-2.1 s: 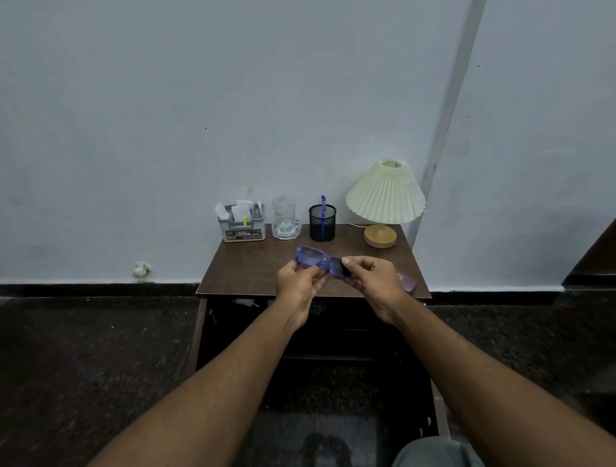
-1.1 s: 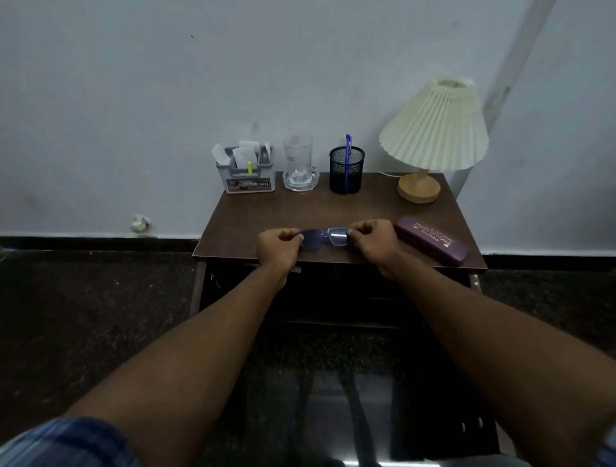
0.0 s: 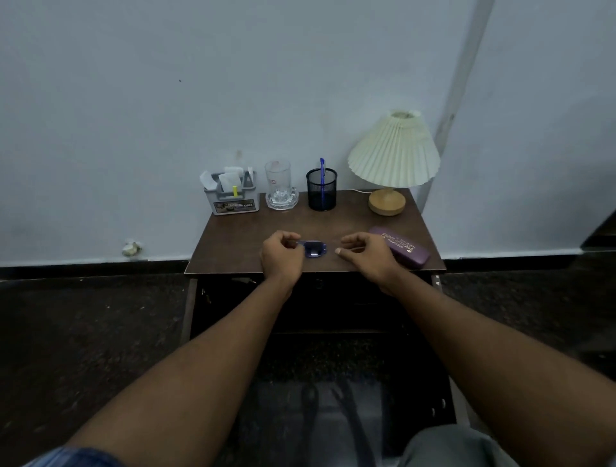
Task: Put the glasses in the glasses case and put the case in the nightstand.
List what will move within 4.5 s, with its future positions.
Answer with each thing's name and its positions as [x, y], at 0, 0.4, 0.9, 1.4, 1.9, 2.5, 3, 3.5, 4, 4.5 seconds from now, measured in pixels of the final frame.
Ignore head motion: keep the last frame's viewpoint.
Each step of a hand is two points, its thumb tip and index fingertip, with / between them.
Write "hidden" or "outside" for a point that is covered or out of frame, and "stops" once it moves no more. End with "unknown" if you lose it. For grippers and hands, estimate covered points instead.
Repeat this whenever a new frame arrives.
blue-framed glasses: [307, 249] [307, 249] [307, 249] [307, 249] [307, 249] [307, 249] [298, 247] [302, 250] [298, 250] [310, 279]
purple glasses case: [401, 247] [385, 242] [385, 244] [359, 250] [303, 275] [302, 282] [296, 293] [299, 296] [306, 272] [317, 258]
left hand: [299, 247]/[299, 240] [370, 253]/[357, 236] [379, 253]/[359, 233] [362, 261]/[351, 234] [292, 298]/[283, 268] [278, 316]/[260, 259] [272, 320]/[257, 268] [276, 323]/[260, 272] [288, 304]/[269, 251] [304, 299]/[285, 240]
right hand: [338, 252]/[342, 243] [381, 251]/[385, 238] [389, 257]/[396, 239] [372, 263]/[371, 241] [307, 289]/[302, 270] [287, 260]/[292, 261] [304, 247]/[304, 233] [308, 249]/[309, 245] [305, 250]/[300, 244] [320, 278]/[312, 267]

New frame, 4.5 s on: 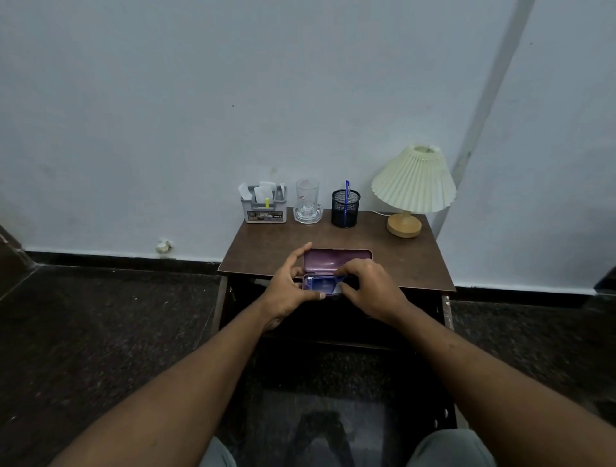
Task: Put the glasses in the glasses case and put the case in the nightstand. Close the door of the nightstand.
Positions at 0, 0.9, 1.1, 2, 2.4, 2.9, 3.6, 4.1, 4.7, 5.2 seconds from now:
blue-framed glasses: [331, 285] [348, 278] hidden hidden hidden hidden hidden hidden hidden hidden
purple glasses case: [336, 270] [350, 274] [351, 276] [350, 272] [357, 292] [375, 315] hidden hidden hidden [381, 306]
brown wooden nightstand door: [224, 308] [224, 308] [224, 308] [224, 308] [224, 308] [224, 308] [224, 308] [224, 308] [224, 308] [221, 344]
brown wooden nightstand door: [442, 397] [442, 397] [442, 397] [442, 397] [442, 397] [442, 397] [442, 397] [442, 397] [442, 397] [444, 369]
left hand: [326, 300]/[314, 247] [333, 288]/[321, 252] [334, 276]/[329, 262] [324, 259]/[324, 265] [329, 277]/[330, 278] [352, 310]/[348, 310] [346, 304]/[337, 302] [348, 306]/[342, 305] [285, 320]/[287, 318] [220, 358]/[203, 347]
right hand: [342, 284]/[335, 274] [384, 252]/[368, 262] [373, 256]/[367, 265] [370, 256]/[364, 270] [375, 283]/[371, 289] [394, 312]/[399, 314] [404, 305]/[409, 304] [400, 308]/[406, 307] [396, 323]/[404, 326] [414, 386]/[437, 352]

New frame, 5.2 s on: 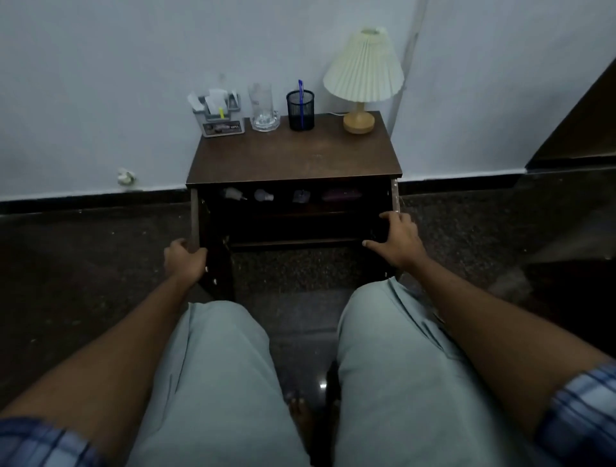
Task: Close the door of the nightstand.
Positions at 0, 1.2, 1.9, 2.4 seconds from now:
brown wooden nightstand door: [204, 246] [235, 241] [245, 224] [250, 217]
brown wooden nightstand door: [392, 236] [365, 236] [352, 216] [350, 213]
left hand: [204, 249]/[188, 245] [247, 251]/[245, 258] [278, 216]/[279, 226] [283, 197]/[283, 205]
right hand: [365, 244]/[383, 219] [349, 249]/[353, 262] [313, 218]/[315, 225] [309, 197]/[315, 204]

